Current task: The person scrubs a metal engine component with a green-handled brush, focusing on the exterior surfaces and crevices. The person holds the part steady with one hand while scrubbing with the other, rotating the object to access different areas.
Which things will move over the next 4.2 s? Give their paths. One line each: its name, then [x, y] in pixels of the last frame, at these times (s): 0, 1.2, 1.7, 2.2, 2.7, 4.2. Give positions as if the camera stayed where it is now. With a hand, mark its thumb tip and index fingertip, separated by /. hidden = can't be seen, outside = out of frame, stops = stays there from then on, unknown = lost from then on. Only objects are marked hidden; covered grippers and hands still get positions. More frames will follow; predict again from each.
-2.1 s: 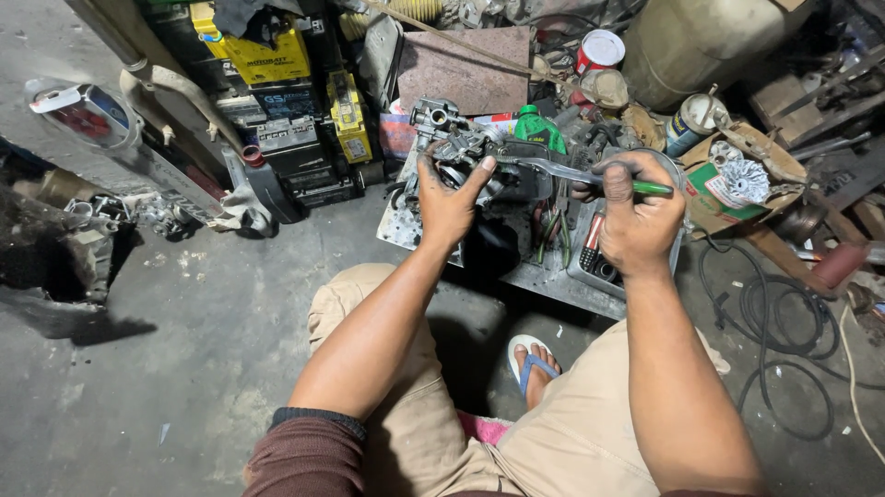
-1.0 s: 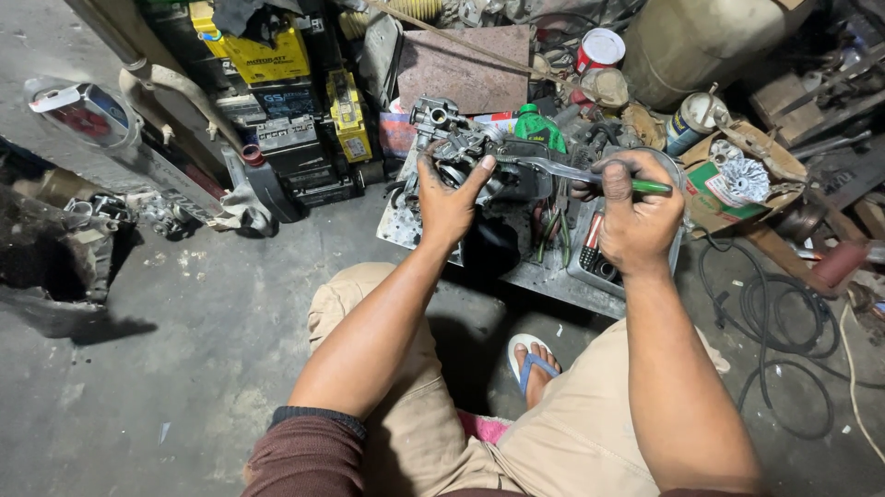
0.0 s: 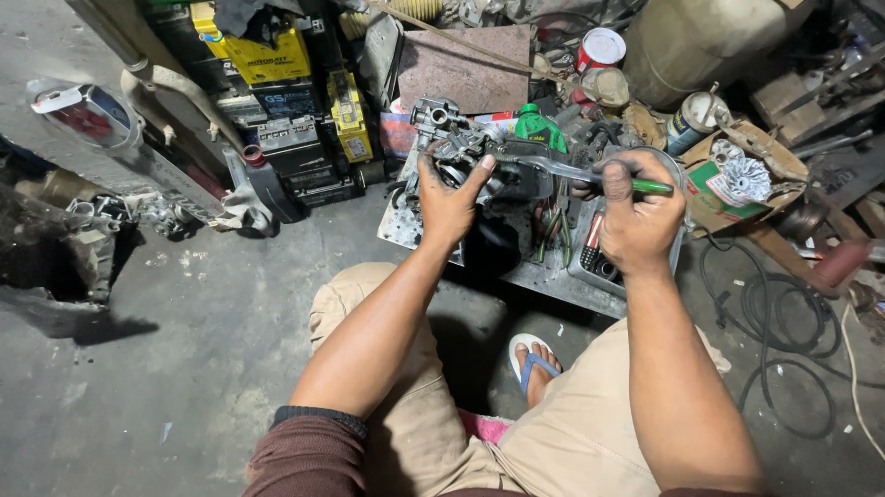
left hand: [495, 157]/[439, 140] [494, 157]/[440, 140] [494, 157]/[439, 139] [495, 157]/[443, 139] [486, 155]/[439, 137] [436, 145]/[450, 151]
right hand: [617, 160]/[604, 172] [606, 158]/[600, 164] [616, 157]/[606, 165] [618, 153]/[608, 157] [598, 156]/[592, 159] [631, 154]/[617, 165]

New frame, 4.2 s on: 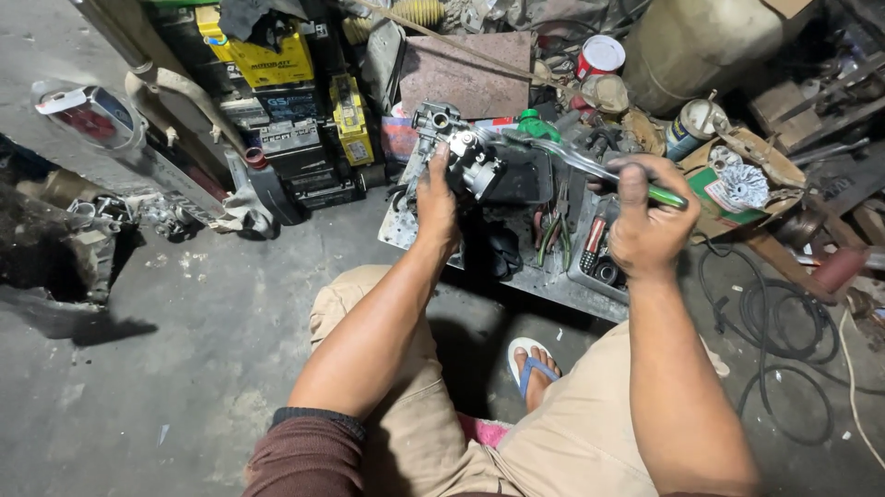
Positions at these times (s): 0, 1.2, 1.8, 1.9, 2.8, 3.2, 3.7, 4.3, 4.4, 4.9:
green-handled brush: [590, 167] [570, 164] [566, 162] [560, 177] [555, 172] [558, 166] [564, 168] [576, 165] stops
left hand: [438, 148]/[452, 155] [445, 150]/[446, 159] [448, 147]/[446, 158] [447, 148]/[444, 159] [444, 143]/[437, 157] [442, 141]/[436, 155] [445, 145]/[436, 157] [459, 153]/[434, 163] [462, 150]/[435, 160] [457, 157]/[433, 163]
right hand: [632, 159]/[618, 170] [585, 169]/[580, 168] [585, 169]/[578, 168] [581, 178]/[574, 177] [575, 181]/[567, 177] [577, 177]/[568, 173] [583, 175]/[574, 170] [595, 169]/[583, 167] [582, 171]/[574, 170] [593, 167]/[579, 167]

